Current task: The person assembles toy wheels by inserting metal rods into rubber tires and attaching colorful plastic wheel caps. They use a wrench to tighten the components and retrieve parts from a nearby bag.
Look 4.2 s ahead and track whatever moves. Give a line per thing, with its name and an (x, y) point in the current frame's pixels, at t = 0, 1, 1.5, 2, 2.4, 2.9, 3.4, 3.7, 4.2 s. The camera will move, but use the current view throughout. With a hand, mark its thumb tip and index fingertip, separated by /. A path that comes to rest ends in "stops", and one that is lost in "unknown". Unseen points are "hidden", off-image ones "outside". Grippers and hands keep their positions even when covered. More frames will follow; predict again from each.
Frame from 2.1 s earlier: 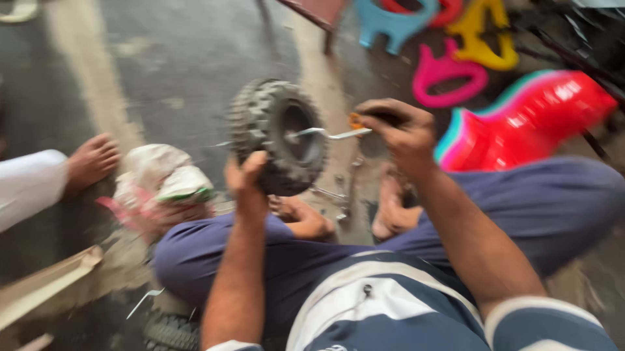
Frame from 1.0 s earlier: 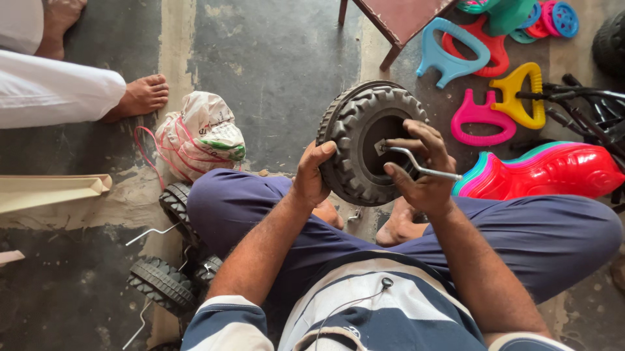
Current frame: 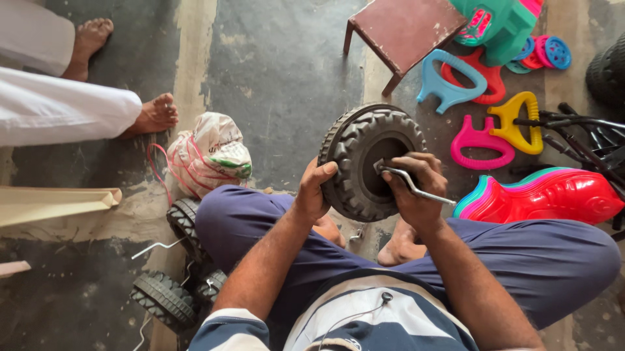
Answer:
black toy wheel with bent metal axle: (372, 163) (288, 148) (181, 202) (197, 209) (205, 214) (203, 213) (198, 208) (207, 209) (206, 208)
small steel wrench: (368, 204) (368, 204) (368, 204) (328, 162) (200, 253) (231, 238) (251, 229) (219, 233) (243, 202)
small dark metal block: (398, 178) (427, 136) hidden hidden hidden hidden hidden hidden hidden
left hand: (331, 163)/(353, 152) (269, 171)/(267, 169) (197, 232)/(181, 207) (170, 249)/(172, 208) (186, 240)/(189, 202) (183, 236)/(195, 198) (169, 237)/(180, 192) (186, 233)/(193, 195) (185, 247)/(195, 197)
right hand: (386, 173)/(398, 161) (408, 134)/(418, 120) (374, 197)/(373, 195) (350, 162)/(343, 156) (272, 170)/(244, 179) (246, 187)/(239, 186) (291, 210)/(286, 211) (282, 169)/(275, 161) (286, 157)/(287, 152)

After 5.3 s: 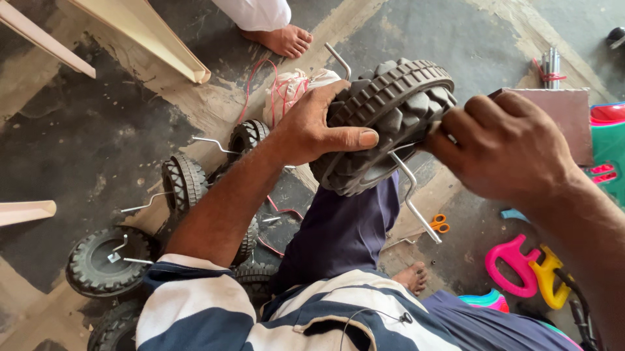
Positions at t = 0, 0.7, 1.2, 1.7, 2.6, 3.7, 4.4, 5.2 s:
small steel wrench: (408, 146) (415, 155) (410, 147) (392, 163) (409, 147) (409, 142) (406, 161) (419, 153)
left hand: (370, 141)/(370, 112) (352, 148)/(360, 113) (349, 148)/(360, 110) (349, 147)/(356, 109) (358, 148)/(361, 105) (355, 143)/(364, 107) (351, 144)/(360, 100) (358, 162)/(366, 118)
right hand: (437, 140)/(444, 133) (430, 154)/(449, 153) (417, 149)/(440, 144) (402, 166)/(396, 179) (424, 145)/(445, 141) (419, 143)/(444, 134) (411, 167)/(407, 177) (421, 154)/(453, 144)

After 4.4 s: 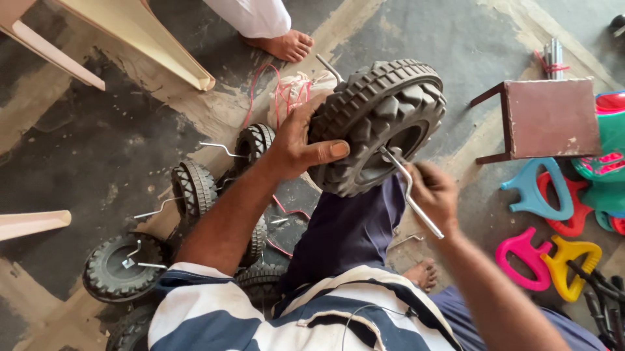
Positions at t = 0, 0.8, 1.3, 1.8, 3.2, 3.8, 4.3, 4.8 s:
black toy wheel with bent metal axle: (377, 128) (382, 134) (376, 134) (353, 96) (364, 125) (362, 126) (361, 122) (356, 120)
small steel wrench: (401, 163) (412, 155) (387, 169) (423, 203) hidden hidden hidden hidden
small dark metal block: hidden hidden hidden hidden (457, 225) (390, 159) (396, 161) (392, 147)
left hand: (343, 149)/(351, 105) (350, 167)/(358, 123) (339, 150)/(329, 104) (315, 140)/(305, 91) (326, 146)/(327, 109) (318, 141)/(325, 106) (318, 142)/(326, 110) (300, 144)/(296, 103)
right hand: (406, 169)/(403, 178) (414, 156)/(445, 145) (396, 170)/(392, 188) (421, 205)/(424, 211) (428, 211)/(443, 200) (365, 156)/(396, 137) (369, 143)/(401, 136) (364, 146)/(401, 131)

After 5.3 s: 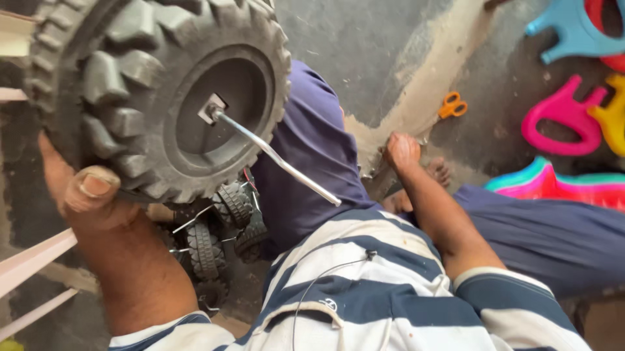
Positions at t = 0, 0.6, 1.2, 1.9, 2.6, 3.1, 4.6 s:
black toy wheel with bent metal axle: (164, 93) (151, 89) (185, 82) (188, 93) (189, 101) (187, 93) (194, 90)
small steel wrench: hidden hidden (387, 44) (258, 94) (260, 97) (267, 87) (295, 76)
left hand: (90, 177)/(82, 85) (84, 153)/(87, 126) (145, 135)/(134, 49) (156, 144)/(154, 49) (152, 127)/(153, 50) (141, 132)/(154, 67) (159, 136)/(148, 73)
right hand: (387, 140)/(392, 141) (358, 146)/(361, 147) (401, 50)/(389, 49) (290, 74)/(265, 70) (258, 84)/(284, 74) (272, 80)/(303, 72) (302, 77)/(324, 86)

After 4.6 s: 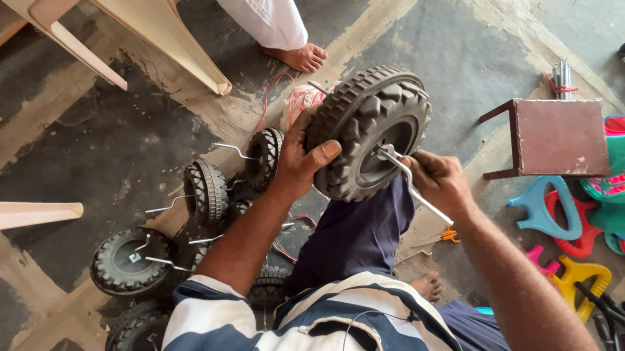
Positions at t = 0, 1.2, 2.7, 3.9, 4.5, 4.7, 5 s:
black toy wheel with bent metal axle: (369, 133) (374, 130) (399, 137) (161, 261) hidden hidden hidden
small steel wrench: (397, 156) (404, 170) (433, 166) (388, 273) hidden hidden hidden
red plastic string: hidden hidden hidden (280, 113) (270, 102) (270, 102) (274, 111)
left hand: (336, 146)/(337, 111) (345, 154)/(345, 119) (292, 143)/(289, 112) (178, 200)/(130, 192) (296, 127)/(280, 102) (293, 126)/(270, 105) (308, 127)/(296, 129)
right hand: (405, 158)/(412, 171) (407, 175)/(409, 188) (440, 176)/(431, 179) (390, 262)/(398, 258) (376, 273)/(380, 269) (367, 271)/(373, 267) (367, 263)/(372, 254)

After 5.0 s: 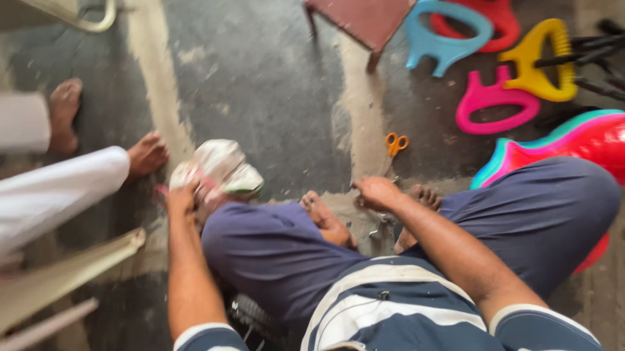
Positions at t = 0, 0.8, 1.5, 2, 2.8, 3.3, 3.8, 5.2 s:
white plastic bag of parts: (215, 175) (313, 132) (328, 124) (312, 117) (293, 161) (262, 182) (233, 201) (277, 167)
red plastic string: (181, 187) (320, 143) (333, 145) (324, 175) (133, 204) (90, 278) (57, 334) (177, 251)
left hand: (202, 175)/(201, 183) (297, 151)/(293, 146) (314, 179)/(307, 172) (321, 180)/(320, 181) (28, 316)/(13, 295) unknown
right hand: (357, 200)/(355, 187) (345, 153)/(356, 136) (352, 141)/(381, 120) (330, 147)/(342, 117) (291, 183)/(290, 146) (336, 182)/(327, 158) (255, 232)/(235, 220) (322, 120)/(321, 120)

